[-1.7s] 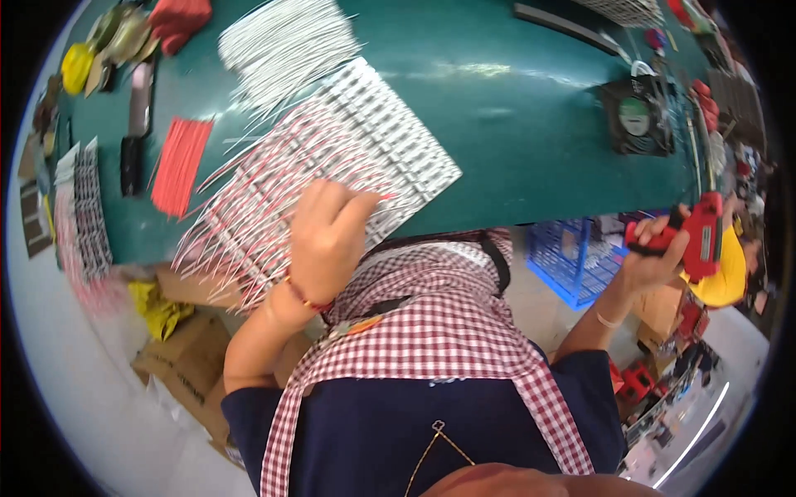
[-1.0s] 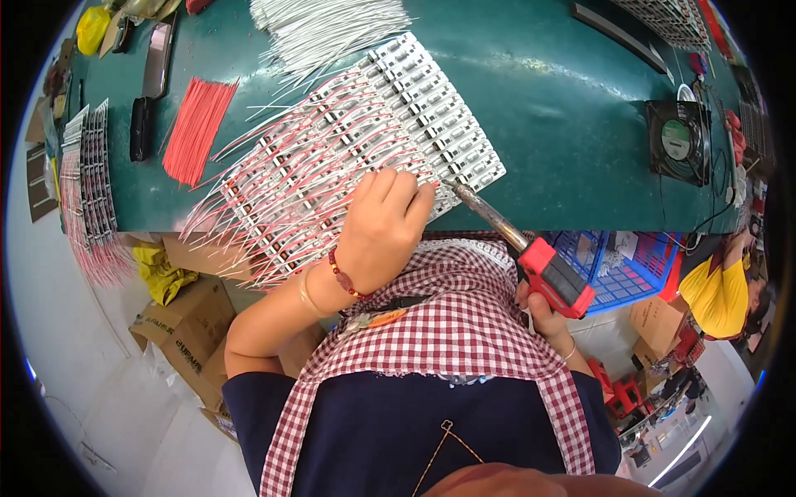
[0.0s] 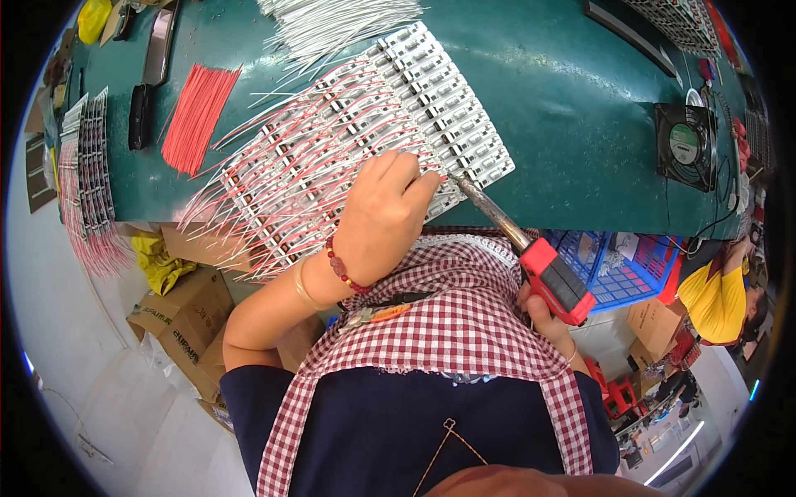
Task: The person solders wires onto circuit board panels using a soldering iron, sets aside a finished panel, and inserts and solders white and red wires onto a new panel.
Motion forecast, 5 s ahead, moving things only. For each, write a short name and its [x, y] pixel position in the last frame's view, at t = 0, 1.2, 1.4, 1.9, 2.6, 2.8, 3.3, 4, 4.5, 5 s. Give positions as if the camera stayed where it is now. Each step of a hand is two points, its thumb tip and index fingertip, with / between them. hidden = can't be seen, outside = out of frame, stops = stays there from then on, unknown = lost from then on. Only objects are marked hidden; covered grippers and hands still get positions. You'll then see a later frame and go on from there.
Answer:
red soldering gun: [537, 257] [546, 264] [539, 261] [544, 266] [549, 268] [546, 268] [546, 266] [555, 265] [554, 269] [542, 267]
left hand: [430, 188]/[432, 184] [425, 188]/[432, 182] [421, 186]/[430, 177] [431, 196]/[435, 191] [431, 191]/[432, 188] [431, 191]/[432, 188] [431, 190]/[433, 189] [434, 190]/[434, 186] [442, 200]/[444, 198] [438, 197]/[441, 195]
right hand: [519, 299]/[519, 288] [524, 306]/[524, 296] [520, 304]/[520, 293] [524, 307]/[523, 298] [526, 309]/[526, 301] [525, 310]/[525, 300] [524, 310]/[524, 298] [535, 309]/[529, 304] [539, 309]/[534, 299] [524, 303]/[526, 296]

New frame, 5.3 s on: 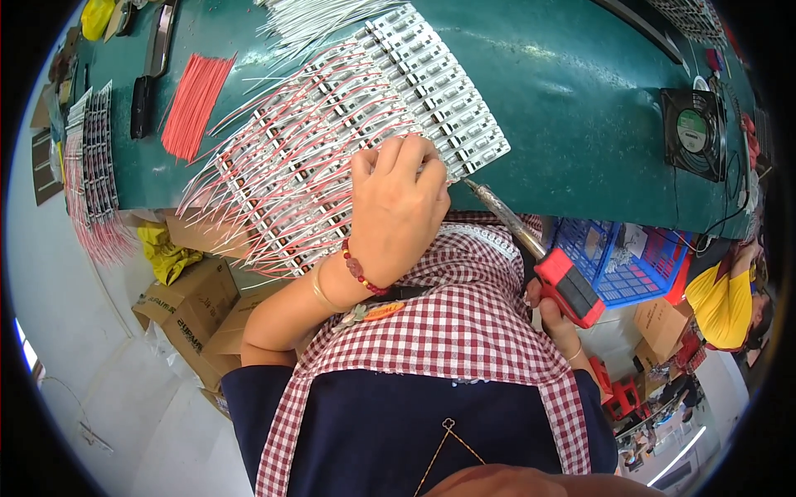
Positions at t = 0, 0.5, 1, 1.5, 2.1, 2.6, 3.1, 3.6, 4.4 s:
red soldering gun: [552, 265] [562, 251] [582, 234] [601, 214] [619, 186] [646, 158] [692, 146] [703, 151] [719, 218]
circuit board panel with red and white wires: [361, 135] [361, 135] [361, 135] [361, 135] [361, 135] [347, 141] [38, 238] [74, 169] [74, 173]
left hand: [433, 182]/[435, 179] [409, 158]/[406, 150] [422, 156]/[420, 152] [365, 97]/[360, 94] [217, 59]/[211, 55] [352, 214]/[369, 172] unknown
right hand: [528, 297]/[530, 292] [543, 289]/[535, 281] [562, 276]/[550, 257] [582, 260]/[573, 211] [606, 229]/[593, 190] [637, 201]/[614, 162] [686, 168]/[663, 133] [698, 175]/[680, 142] [699, 247]/[693, 205]

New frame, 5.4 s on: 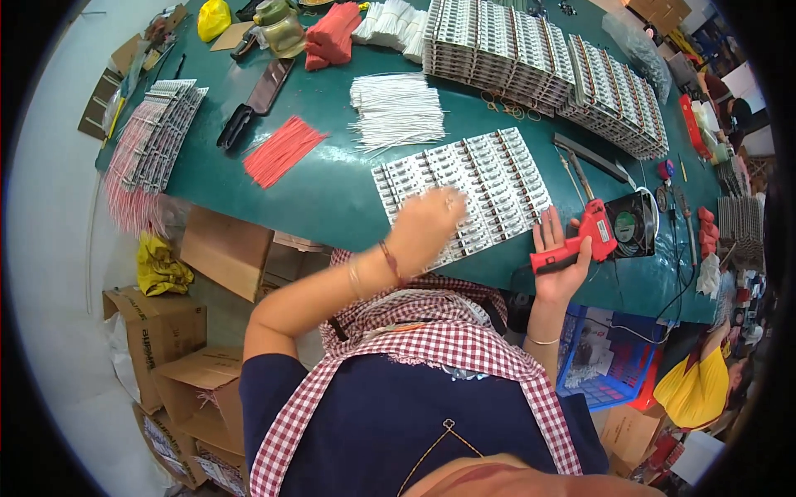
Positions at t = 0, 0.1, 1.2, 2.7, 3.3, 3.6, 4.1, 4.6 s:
red soldering gun: [593, 221] [592, 218] [615, 215] [597, 204] [597, 196] [590, 181] [499, 216] [472, 229]
white circuit board panel: [463, 195] [465, 198] [478, 191] stops
small bunch of white wires: hidden hidden [382, 101] [363, 129] [376, 140] [387, 150] [346, 202] [351, 201]
left hand: [460, 226]/[461, 208] [436, 175]/[434, 163] [388, 107]/[397, 106] [369, 130]/[380, 126] [381, 140]/[392, 133] [384, 155]/[393, 150] [363, 201]/[381, 185] [373, 202]/[386, 185]
right hand: [590, 237]/[573, 217] [588, 234]/[571, 216] [612, 237]/[594, 218] [595, 231]/[573, 213] [598, 230]/[569, 204] [591, 223]/[558, 190] [493, 248]/[485, 233] [461, 261]/[462, 249]

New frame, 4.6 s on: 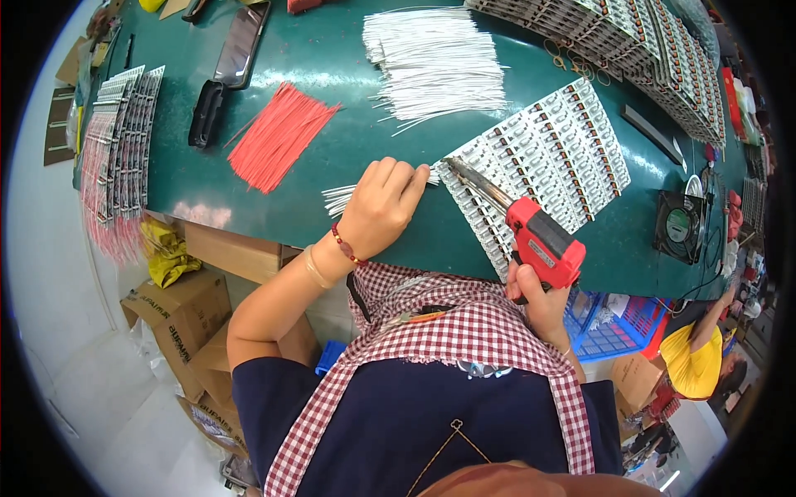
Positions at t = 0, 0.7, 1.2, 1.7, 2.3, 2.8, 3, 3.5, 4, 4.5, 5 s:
red soldering gun: [530, 224] [530, 228] [532, 229] [540, 239] [530, 242] [544, 252] [538, 254] [534, 256] [545, 265] [535, 265] [550, 272]
small bunch of white wires: [379, 190] [381, 191] [381, 191] [379, 189] [382, 190] [386, 192] [391, 204] [391, 205] [393, 210] [396, 213] [395, 207]
right hand: [517, 266]/[516, 244] [512, 277]/[516, 266] [511, 278]/[517, 264] [527, 281]/[521, 276] [518, 286]/[515, 266] [527, 292]/[521, 295] [523, 293]/[519, 295] [519, 296]/[515, 289] [526, 304]/[522, 301] [523, 302]/[519, 290] [530, 311]/[526, 302]

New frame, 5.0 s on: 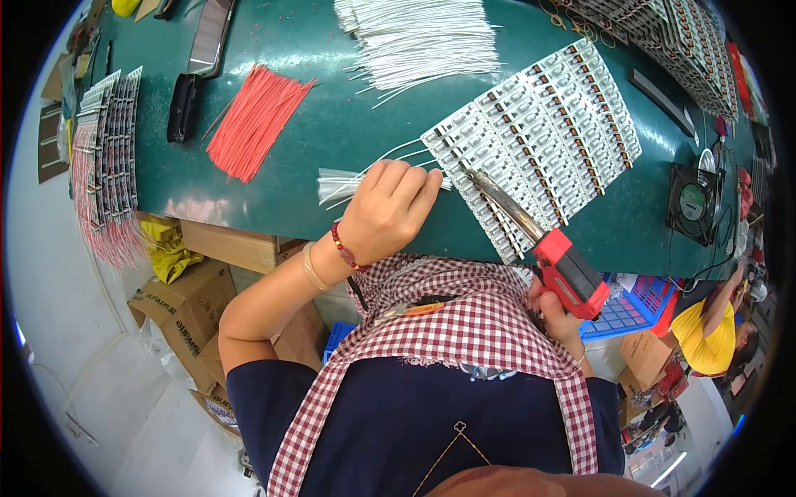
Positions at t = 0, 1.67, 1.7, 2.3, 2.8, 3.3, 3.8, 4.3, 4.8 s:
red soldering gun: [556, 251] [552, 263] [555, 263] [550, 260] [546, 258] [556, 263] [551, 269] [555, 270] [559, 278]
small bunch of white wires: [381, 185] [396, 211] [396, 211] [399, 215] [399, 214] [399, 211] [406, 220] [406, 220] [411, 228]
left hand: [420, 196]/[436, 171] [429, 214]/[447, 189] [429, 214]/[447, 189] [432, 212]/[450, 193] [432, 208]/[448, 194] [433, 206]/[446, 194] [439, 217]/[453, 202] [440, 214]/[452, 201] [440, 231]/[460, 213]
right hand: [534, 295]/[530, 284] [527, 302]/[528, 291] [530, 303]/[529, 292] [531, 302]/[529, 290] [529, 299]/[529, 287] [534, 306]/[532, 292] [533, 309]/[532, 297] [537, 309]/[534, 299] [546, 318]/[539, 302]

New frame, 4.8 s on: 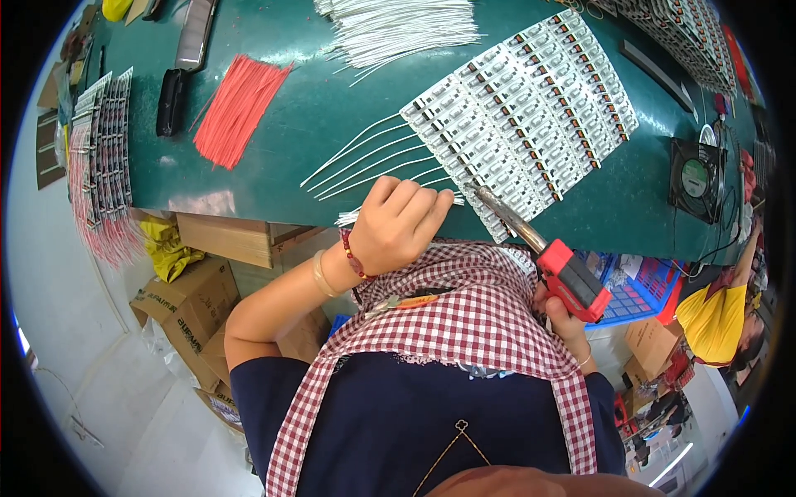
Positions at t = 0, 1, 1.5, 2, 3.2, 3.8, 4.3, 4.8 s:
left hand: [427, 211]/[447, 191] [433, 201]/[445, 191] [430, 187]/[432, 181] [428, 186]/[428, 181] [432, 190]/[438, 179] [439, 196]/[442, 188] [437, 199]/[442, 189] [432, 201]/[439, 191]
right hand: [544, 302]/[537, 286] [539, 302]/[534, 292] [528, 296]/[526, 285] [534, 295]/[530, 284] [535, 292]/[531, 286] [532, 303]/[531, 295] [539, 302]/[534, 292] [547, 301]/[539, 290]

